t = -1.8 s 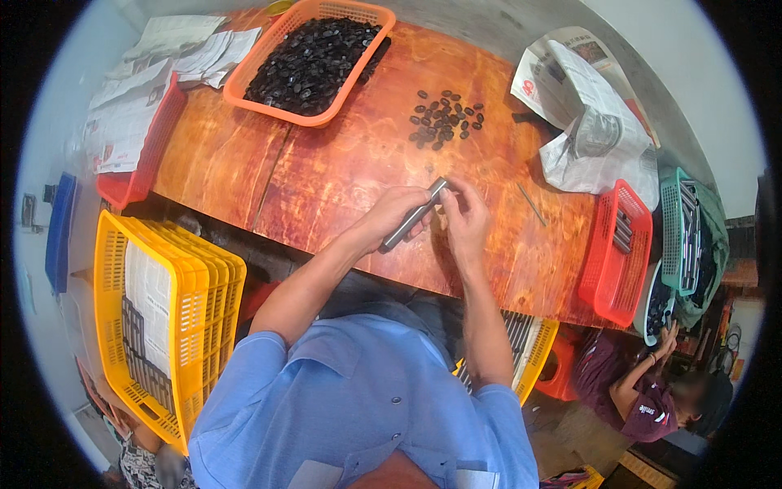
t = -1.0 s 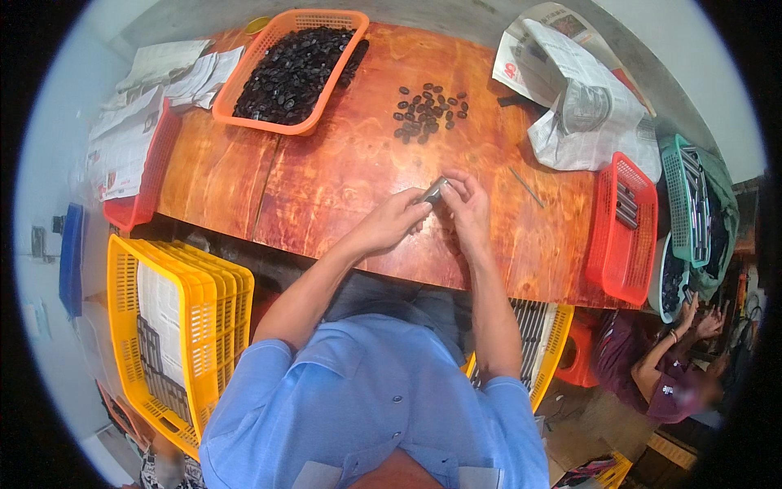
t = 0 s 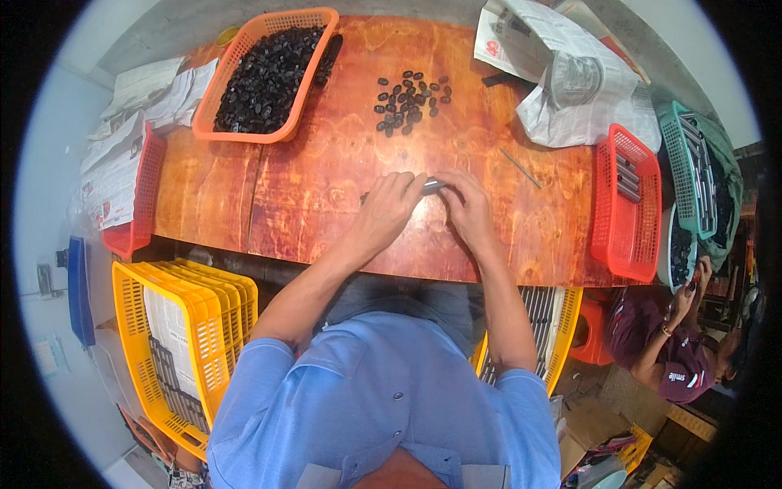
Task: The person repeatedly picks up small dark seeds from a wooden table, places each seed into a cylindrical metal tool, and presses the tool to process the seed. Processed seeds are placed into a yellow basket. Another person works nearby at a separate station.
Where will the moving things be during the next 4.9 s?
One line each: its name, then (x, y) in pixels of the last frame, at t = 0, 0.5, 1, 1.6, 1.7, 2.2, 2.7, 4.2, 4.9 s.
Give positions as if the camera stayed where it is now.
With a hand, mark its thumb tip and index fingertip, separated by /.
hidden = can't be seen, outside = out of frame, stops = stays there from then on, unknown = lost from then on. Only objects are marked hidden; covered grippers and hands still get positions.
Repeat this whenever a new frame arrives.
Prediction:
gray metal tube: (404, 191) (401, 191) (401, 194) (401, 197) (403, 193) (402, 199) (388, 146) (351, 39) (387, 172)
left hand: (419, 200)/(423, 176) (421, 198)/(424, 179) (422, 203)/(424, 183) (419, 205)/(422, 186) (420, 200)/(424, 182) (419, 206)/(423, 187) (398, 146)/(395, 137) (344, 16)/(360, 26) (380, 157)/(401, 156)
right hand: (445, 191)/(441, 177) (428, 155)/(437, 151) (437, 150)/(440, 148) (430, 154)/(437, 151) (433, 150)/(440, 147) (435, 151)/(443, 152) (448, 145)/(445, 157) (348, 193)/(330, 161) (450, 108)/(443, 91)

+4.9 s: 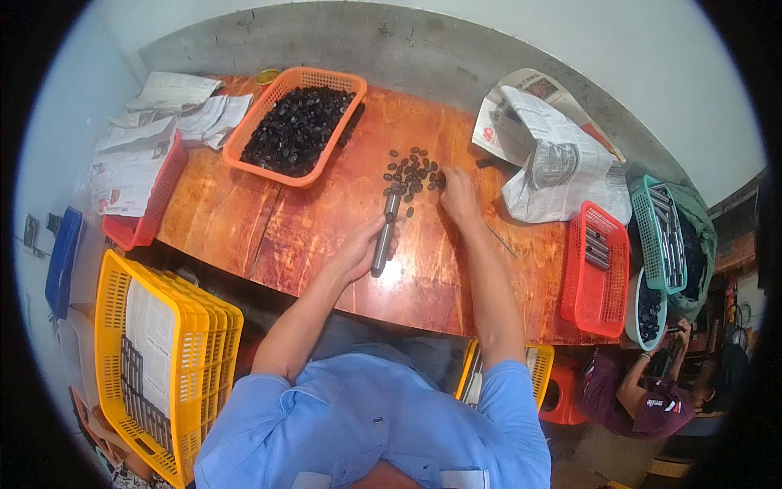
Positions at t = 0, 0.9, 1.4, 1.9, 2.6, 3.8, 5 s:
gray metal tube: (386, 232) (387, 236) (389, 237) (396, 239) (399, 239) (395, 256) (407, 249)
small black oval piece: hidden (433, 201) (442, 215) (434, 224) (436, 224) hidden hidden
left hand: (383, 219)/(400, 220) (382, 219)/(398, 220) (386, 221)/(401, 220) (391, 227)/(404, 223) (392, 228)/(405, 220) (400, 232)/(409, 244) (414, 258)/(416, 240)
right hand: (446, 184)/(442, 169) (444, 203)/(442, 195) (450, 211)/(451, 203) (437, 224)/(439, 214) (437, 229)/(442, 219) (414, 237)/(418, 224) (437, 241)/(434, 229)

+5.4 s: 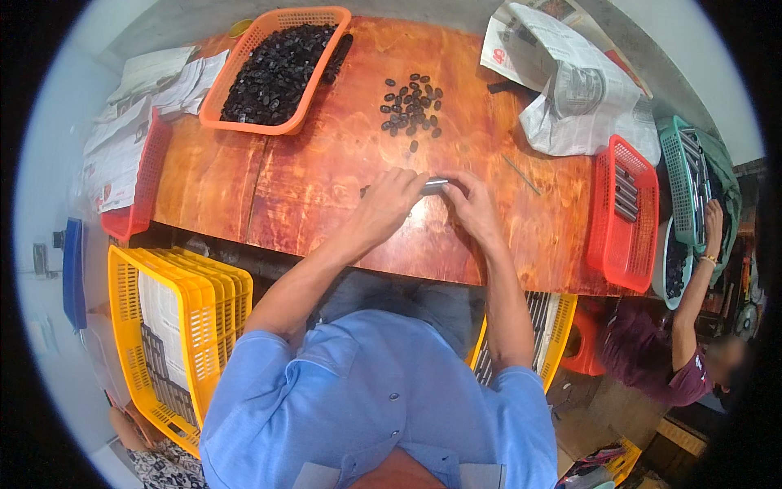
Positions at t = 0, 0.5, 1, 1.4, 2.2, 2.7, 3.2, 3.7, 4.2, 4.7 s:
gray metal tube: (407, 188) (407, 195) (405, 196) (403, 202) (403, 193) (404, 178) (392, 174) (395, 195) (383, 197) (388, 181)
left hand: (416, 199)/(425, 176) (421, 206)/(426, 185) (422, 207)/(426, 186) (420, 213)/(423, 194) (419, 203)/(422, 185) (417, 190)/(420, 169) (403, 178)/(403, 153) (387, 169)/(402, 171) (385, 164)/(398, 176) (385, 149)/(405, 164)
right hand: (448, 188)/(441, 176) (447, 195)/(445, 187) (436, 154)/(443, 154) (437, 156)/(442, 157) (429, 152)/(439, 148) (439, 141)/(444, 145) (448, 138)/(447, 143) (445, 135)/(446, 139) (451, 125)/(450, 130) (449, 113)/(447, 119)

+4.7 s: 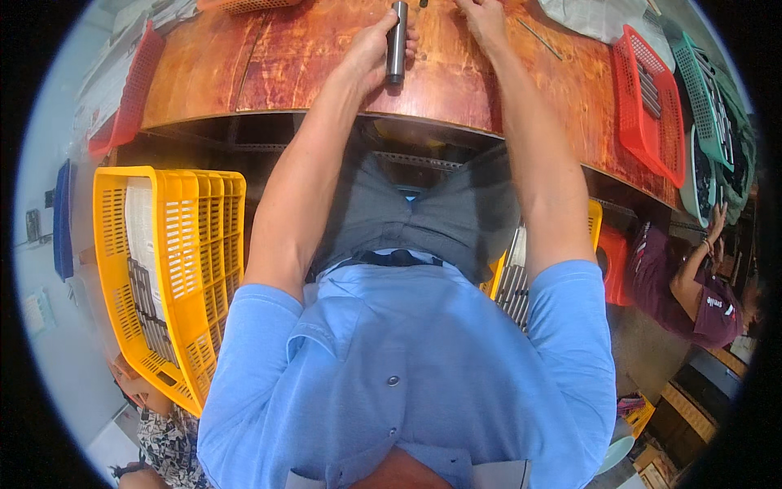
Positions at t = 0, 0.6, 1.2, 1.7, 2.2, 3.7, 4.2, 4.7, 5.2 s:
gray metal tube: (397, 43) (403, 43) (400, 46) (384, 48) (389, 47) outside outside outside (397, 0)
left hand: (393, 10)/(416, 27) (402, 9)/(420, 26) (401, 15)/(415, 32) (387, 13)/(402, 30) (388, 15)/(406, 28) outside outside outside outside
right hand: outside/(457, 2) (454, 10)/(458, 13) (451, 13)/(454, 17) (438, 11)/(438, 14) (431, 15)/(436, 19) (461, 46)/(463, 44) (453, 33)/(455, 35) (455, 37)/(456, 39) (459, 38)/(461, 39)

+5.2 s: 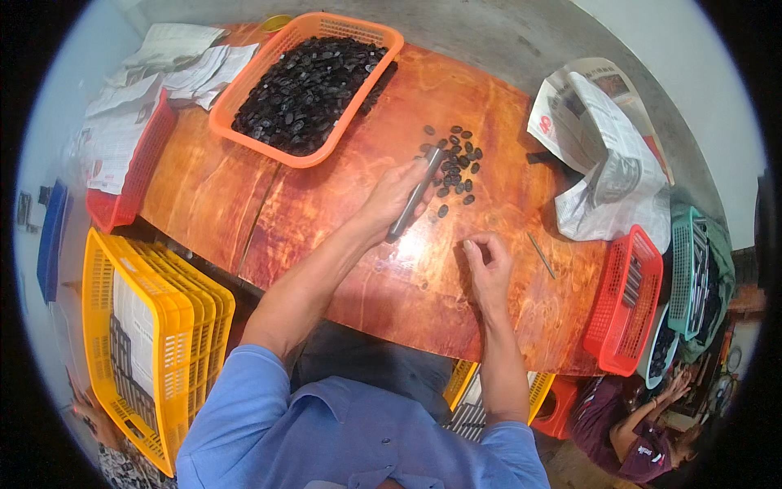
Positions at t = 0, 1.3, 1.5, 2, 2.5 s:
left hand: (424, 158)/(439, 179) (433, 167)/(445, 186) (432, 163)/(447, 186) (438, 171)/(444, 188) (436, 168)/(452, 191)

